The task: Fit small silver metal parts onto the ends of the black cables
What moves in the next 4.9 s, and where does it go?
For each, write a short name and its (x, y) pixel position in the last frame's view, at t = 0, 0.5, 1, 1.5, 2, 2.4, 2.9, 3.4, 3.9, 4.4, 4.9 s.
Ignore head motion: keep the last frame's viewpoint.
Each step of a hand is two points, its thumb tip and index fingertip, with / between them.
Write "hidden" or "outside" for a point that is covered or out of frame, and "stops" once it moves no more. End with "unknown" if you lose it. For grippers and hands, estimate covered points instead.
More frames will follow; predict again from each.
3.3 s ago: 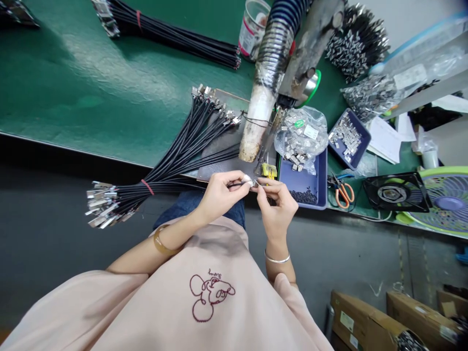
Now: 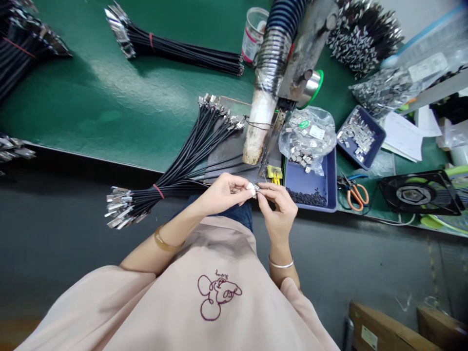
small silver metal connector: (257, 190) (265, 187) (259, 181) (259, 178) (261, 181) (260, 181) (260, 182) (259, 184) (259, 182) (259, 183) (258, 188)
left hand: (257, 194)/(245, 204) (256, 192)/(254, 195) (255, 185)/(253, 190) (255, 181)/(255, 185) (254, 186)/(257, 189) (255, 182)/(258, 183) (254, 183)/(258, 185) (254, 185)/(255, 190) (253, 184)/(256, 186) (252, 185)/(257, 187) (250, 192)/(250, 198)
right hand: (259, 195)/(256, 193) (271, 197)/(270, 194) (262, 190)/(262, 192) (260, 187)/(258, 189) (262, 189)/(261, 190) (261, 185)/(260, 187) (261, 187)/(260, 190) (260, 190)/(258, 194) (261, 186)/(259, 191) (260, 190)/(258, 194) (256, 191)/(257, 195)

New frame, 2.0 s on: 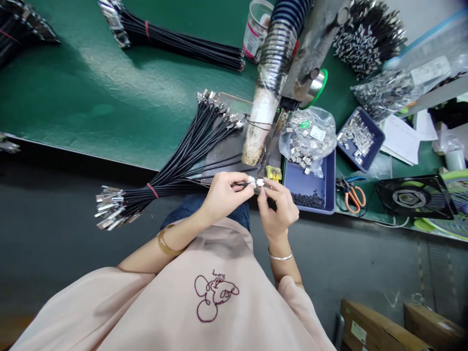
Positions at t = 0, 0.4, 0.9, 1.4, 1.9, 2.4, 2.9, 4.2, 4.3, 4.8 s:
small silver metal connector: (260, 182) (260, 182) (259, 183) (259, 186) (258, 183) (258, 184) (256, 189) (259, 186) (259, 186) (259, 193)
left hand: (253, 187)/(256, 190) (254, 183)/(257, 184) (253, 184)/(257, 186) (253, 186)/(254, 192) (251, 185)/(255, 187) (251, 186)/(256, 188) (248, 193)/(249, 199) (250, 193)/(246, 195) (250, 194)/(246, 196) (252, 194)/(249, 201)

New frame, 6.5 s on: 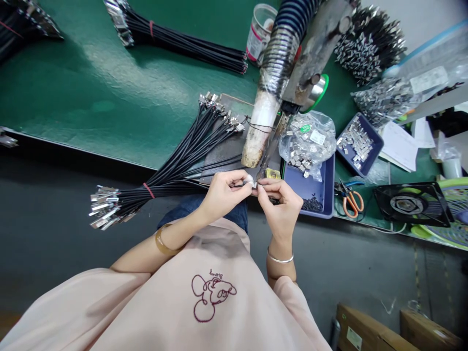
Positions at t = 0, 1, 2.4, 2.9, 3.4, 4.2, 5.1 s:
left hand: (253, 186)/(251, 190) (244, 176)/(245, 180) (257, 196)/(250, 198) (257, 200)/(249, 199) (253, 194)/(251, 195) (251, 185)/(249, 190) (252, 188)/(252, 194)
right hand: (259, 186)/(259, 191) (307, 174)/(308, 177) (268, 198)/(265, 197) (272, 197)/(271, 199) (269, 200)/(271, 201) (259, 192)/(257, 196) (262, 190)/(261, 192)

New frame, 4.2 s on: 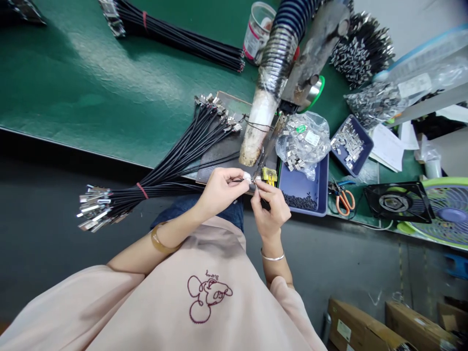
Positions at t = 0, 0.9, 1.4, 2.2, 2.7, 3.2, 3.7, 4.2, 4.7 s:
small silver metal connector: (254, 182) (256, 184) (256, 181) (256, 181) (255, 184) (254, 185) (254, 182) (255, 184) (256, 196)
left hand: (248, 184)/(247, 189) (250, 187)/(249, 193) (249, 182)/(248, 188) (248, 184)/(249, 188) (248, 186)/(249, 190) (246, 185)/(246, 194) (248, 182)/(249, 189) (248, 185)/(250, 190) (250, 196)/(241, 209)
right hand: (256, 191)/(254, 195) (259, 189)/(259, 191) (258, 189)/(257, 193) (257, 187)/(256, 191) (257, 190)/(257, 195) (256, 189)/(257, 193) (256, 186)/(256, 190) (256, 190)/(256, 194) (262, 191)/(265, 195)

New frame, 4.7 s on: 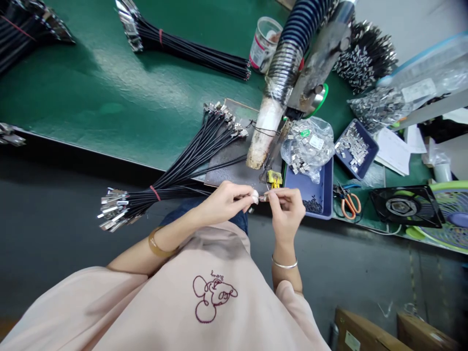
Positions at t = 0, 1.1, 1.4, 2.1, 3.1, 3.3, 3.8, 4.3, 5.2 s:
small silver metal connector: (263, 198) (265, 199) (262, 200) (261, 202) (263, 195) (263, 196) (262, 193) (262, 192) (261, 185)
left hand: (256, 198)/(248, 211) (255, 199)/(256, 205) (256, 197)/(248, 206) (259, 202)/(250, 207) (252, 198)/(247, 201) (253, 199)/(247, 202) (252, 200)/(246, 203) (255, 197)/(252, 202) (254, 186)/(253, 191)
right hand: (268, 193)/(271, 197) (289, 195)/(290, 197) (293, 194)/(293, 198) (293, 189)/(292, 191) (270, 194)/(264, 199) (269, 193)/(263, 200) (264, 193)/(264, 205) (285, 196)/(287, 192) (264, 187)/(264, 190)

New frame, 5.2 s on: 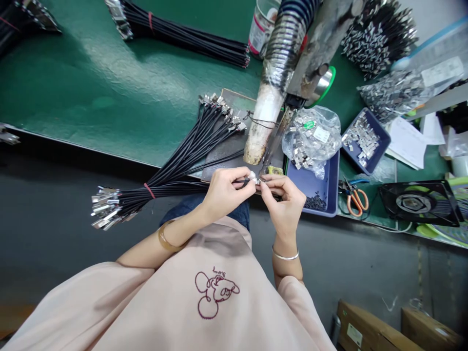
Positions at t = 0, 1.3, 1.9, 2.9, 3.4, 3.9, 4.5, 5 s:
small silver metal connector: hidden hidden hidden (260, 188) (259, 189) (267, 187) (259, 178) (259, 176)
left hand: (252, 183)/(252, 188) (235, 155)/(238, 158) (243, 202)/(245, 206) (258, 191)/(246, 204) (258, 195)/(246, 205) (256, 192)/(251, 196) (256, 182)/(253, 189) (255, 181)/(253, 188)
right hand: (263, 184)/(263, 187) (298, 167)/(297, 170) (299, 167)/(294, 168) (261, 193)/(257, 193) (260, 196)/(256, 194) (272, 199)/(270, 197) (262, 192)/(260, 195) (261, 188)/(257, 191)

